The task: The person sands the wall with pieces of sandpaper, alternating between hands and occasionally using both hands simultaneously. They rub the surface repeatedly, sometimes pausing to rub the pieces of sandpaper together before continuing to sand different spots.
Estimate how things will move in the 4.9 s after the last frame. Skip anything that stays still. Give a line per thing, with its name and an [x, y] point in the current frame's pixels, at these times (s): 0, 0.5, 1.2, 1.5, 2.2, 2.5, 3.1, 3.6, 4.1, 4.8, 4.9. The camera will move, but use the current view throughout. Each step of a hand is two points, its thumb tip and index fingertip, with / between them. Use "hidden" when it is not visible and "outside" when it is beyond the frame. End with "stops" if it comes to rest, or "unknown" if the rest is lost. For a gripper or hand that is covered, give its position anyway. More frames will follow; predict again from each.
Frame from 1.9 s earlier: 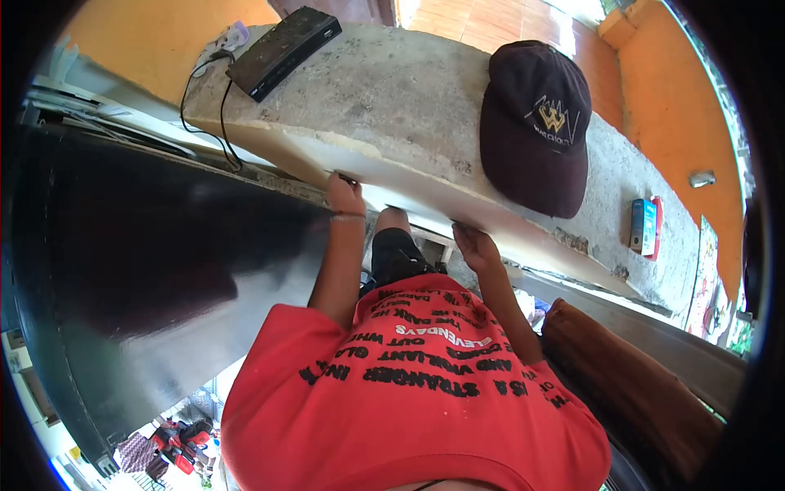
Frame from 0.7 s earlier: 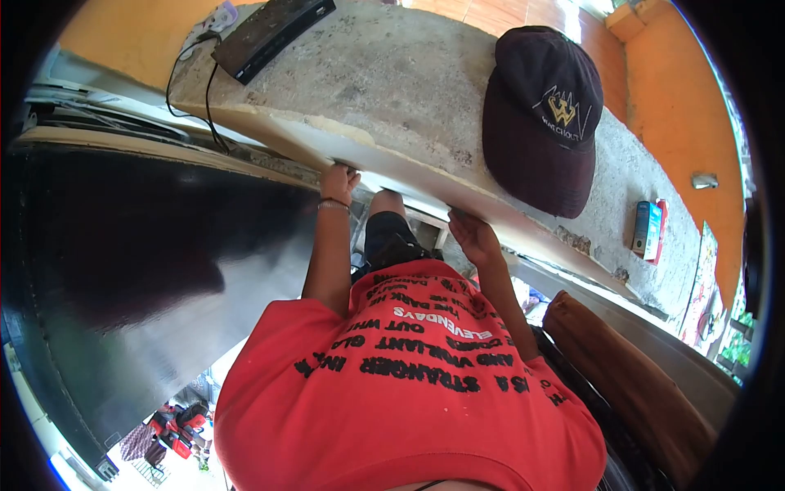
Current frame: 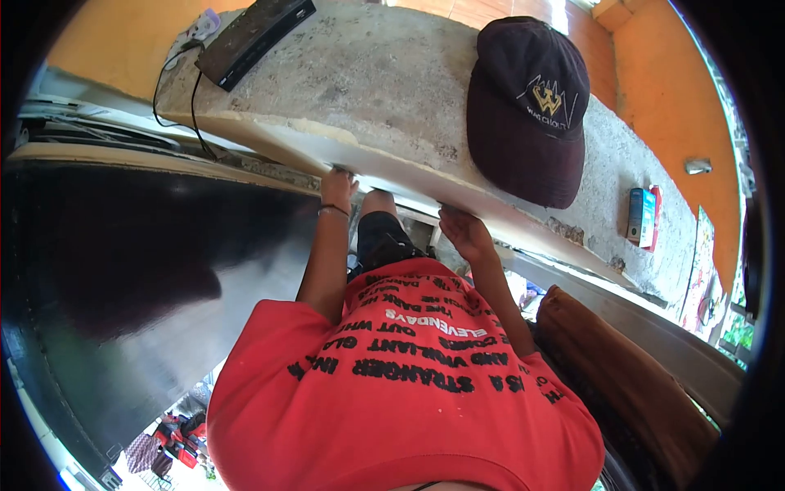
gray sandpaper piece: [343, 169] [361, 177] [385, 184] [349, 173] [328, 167] [333, 170] [371, 190] [321, 174] [312, 156] [308, 140] [291, 135]
gray sandpaper piece: [454, 209] [456, 209] [466, 216] [467, 217] [464, 218] [464, 223] [474, 232] [483, 237] [508, 243] [502, 230] [503, 230]
left hand: [349, 174]/[350, 169] [360, 179]/[363, 176] [379, 187]/[385, 184] [348, 180]/[352, 174] [327, 165]/[321, 158] [333, 179]/[323, 165] [367, 197]/[365, 182] [316, 174]/[314, 167] [302, 155]/[312, 142] [321, 152]/[296, 136] [301, 145]/[278, 132]
right hand: [460, 211]/[451, 204] [463, 212]/[453, 206] [475, 222]/[469, 214] [476, 223]/[471, 215] [473, 224]/[468, 218] [480, 225]/[470, 218] [495, 225]/[483, 211] [491, 233]/[483, 224] [517, 242]/[511, 233] [514, 233]/[504, 224] [516, 233]/[505, 224]

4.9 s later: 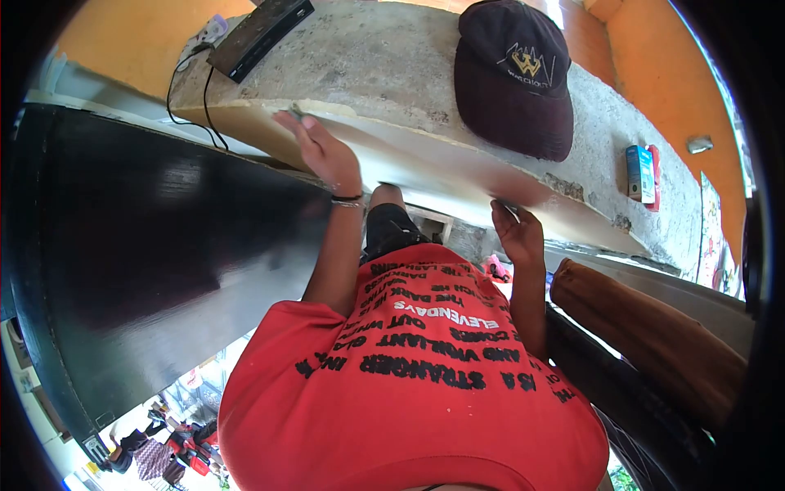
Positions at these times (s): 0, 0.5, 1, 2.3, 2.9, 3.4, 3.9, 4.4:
gray sandpaper piece: [296, 114] [291, 112] [278, 114] [446, 202] [448, 208] [406, 187] [398, 179] [376, 176]
gray sandpaper piece: [507, 206] [507, 206] [500, 207] [470, 220] [476, 210] [467, 219] [466, 193] [454, 185]
left hand: [305, 120]/[284, 115] [304, 116]/[279, 109] [290, 115]/[273, 113] [441, 203]/[441, 201] [450, 206]/[446, 202] [408, 187]/[408, 192] [395, 178]/[401, 184] [374, 175]/[381, 182]
right hand: [520, 208]/[508, 200] [520, 209]/[507, 201] [508, 208]/[501, 198] [487, 200]/[469, 215] [470, 225]/[463, 226] [476, 229]/[465, 231] [470, 197]/[460, 194] [460, 188]/[448, 185]

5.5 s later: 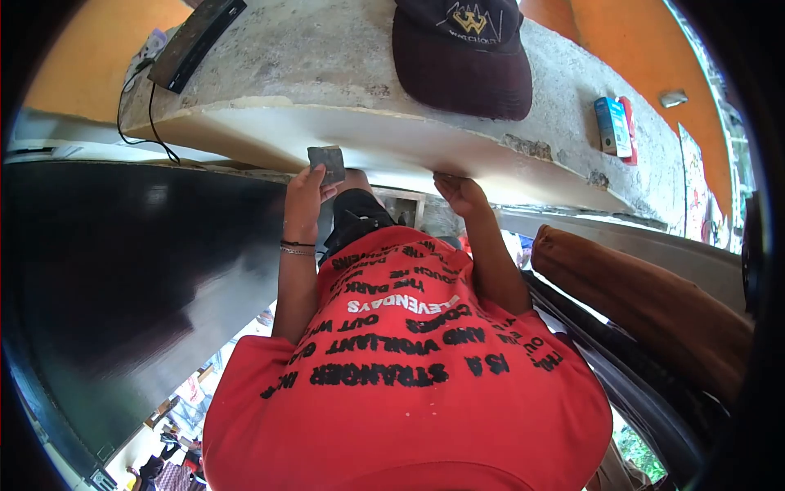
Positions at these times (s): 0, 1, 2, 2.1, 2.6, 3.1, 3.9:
gray sandpaper piece: [326, 164] [310, 163] [286, 145] [293, 146] [322, 151] [335, 151] [300, 146]
gray sandpaper piece: [446, 177] [397, 158] [414, 168] [425, 166] [443, 170] [439, 166] [435, 167]
left hand: [320, 166]/[331, 165] [310, 170]/[313, 168] [287, 146]/[286, 137] [295, 144]/[295, 135] [321, 147]/[324, 138] [332, 148]/[336, 140] [306, 146]/[307, 140]
right hand: [454, 171]/[444, 168] [399, 158]/[391, 152] [421, 165]/[414, 155] [429, 166]/[421, 156] [451, 165]/[444, 156] [448, 163]/[436, 156] [444, 169]/[435, 158]

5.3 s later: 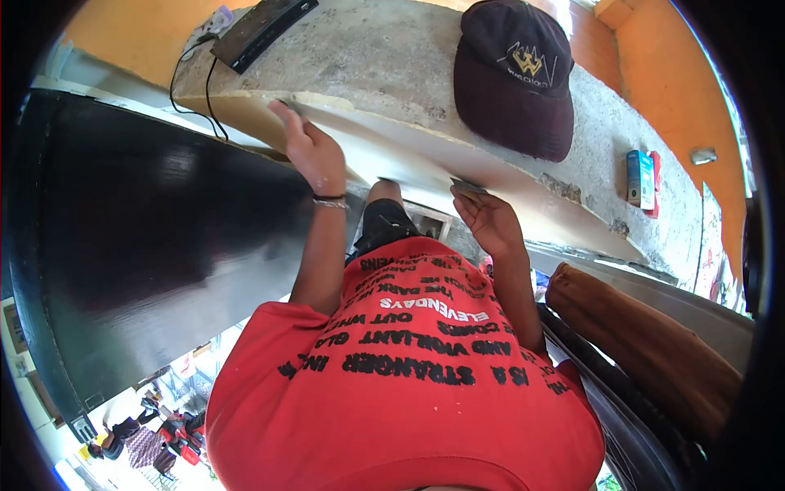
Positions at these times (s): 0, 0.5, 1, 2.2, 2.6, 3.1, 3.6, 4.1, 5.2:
gray sandpaper piece: [290, 107] [353, 121] [428, 146] [387, 192] [297, 134] [363, 136] [437, 189] [460, 204] [409, 182]
gray sandpaper piece: [467, 187] [493, 200] [500, 219] [477, 220] [487, 212] [488, 207] [490, 211] [485, 217] [469, 205]
right hand: [482, 194]/[468, 185] [507, 209]/[492, 198] [511, 227]/[499, 214] [490, 225]/[472, 214] [501, 213]/[485, 205] [493, 212]/[480, 203] [493, 225]/[497, 195] [475, 234]/[485, 199] [477, 204]/[460, 204]

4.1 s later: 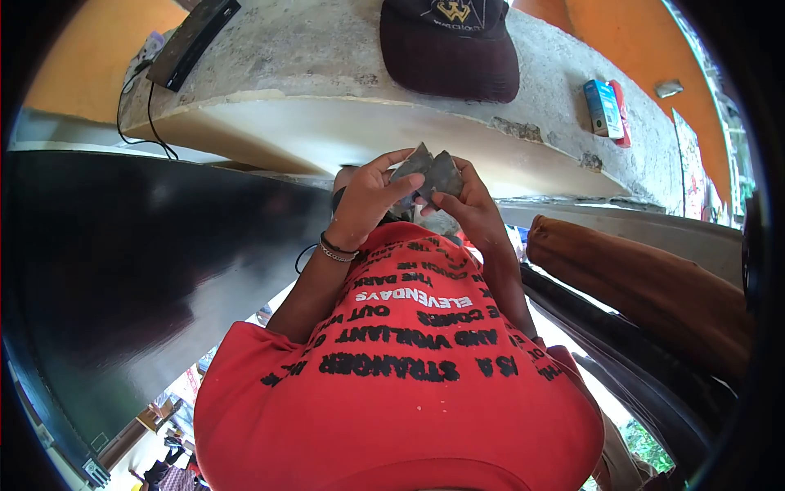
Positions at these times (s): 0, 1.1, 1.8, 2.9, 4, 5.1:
gray sandpaper piece: [413, 168] [360, 159] [361, 159] [336, 155] [311, 154] [293, 159]
gray sandpaper piece: [443, 177] [429, 171] [465, 130] [438, 128] [397, 142] [412, 164]
left hand: [418, 178]/[418, 159] [353, 166]/[353, 156] [358, 158]/[363, 156] [332, 155]/[338, 154] [307, 155]/[311, 153] [289, 159]/[294, 155]
right hand: [436, 196]/[440, 158] [437, 168]/[420, 172] [486, 129]/[452, 130] [436, 125]/[424, 133] [395, 141]/[400, 151] [406, 168]/[412, 174]

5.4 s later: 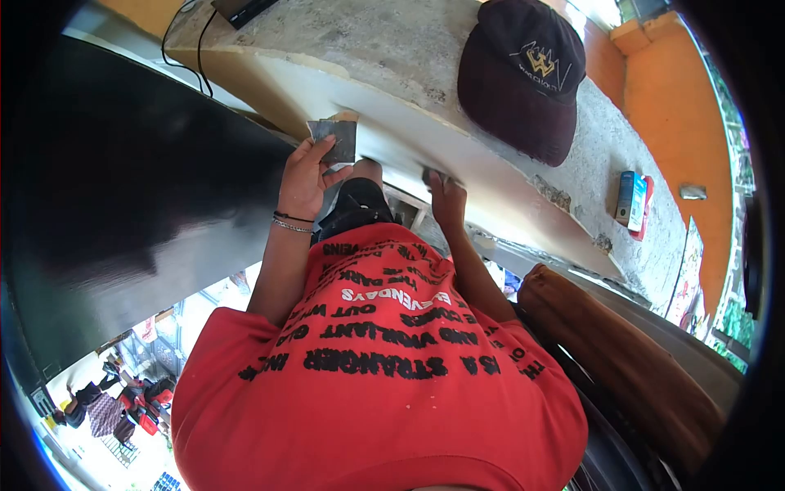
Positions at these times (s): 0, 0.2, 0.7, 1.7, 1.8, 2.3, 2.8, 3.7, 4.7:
gray sandpaper piece: [334, 139] [333, 141] [323, 139] [314, 140] [316, 139] [308, 140] [307, 138] [307, 137] [302, 149]
gray sandpaper piece: [435, 178] [436, 144] [459, 200] [451, 191] [444, 184] [369, 140] [432, 161] [440, 165] [423, 145]
left hand: [329, 138]/[334, 137] [329, 139]/[333, 140] [320, 138]/[324, 135] [309, 140]/[313, 140] [313, 140]/[317, 140] [304, 139]/[308, 141] [305, 139]/[307, 138] [303, 138]/[307, 136] [297, 149]/[302, 149]
right hand: [437, 176]/[436, 180] [436, 142]/[421, 142] [446, 196]/[447, 198] [441, 190]/[443, 191] [440, 180]/[442, 182] [360, 143]/[364, 148] [431, 160]/[428, 160] [437, 164]/[434, 165] [420, 143]/[415, 145]

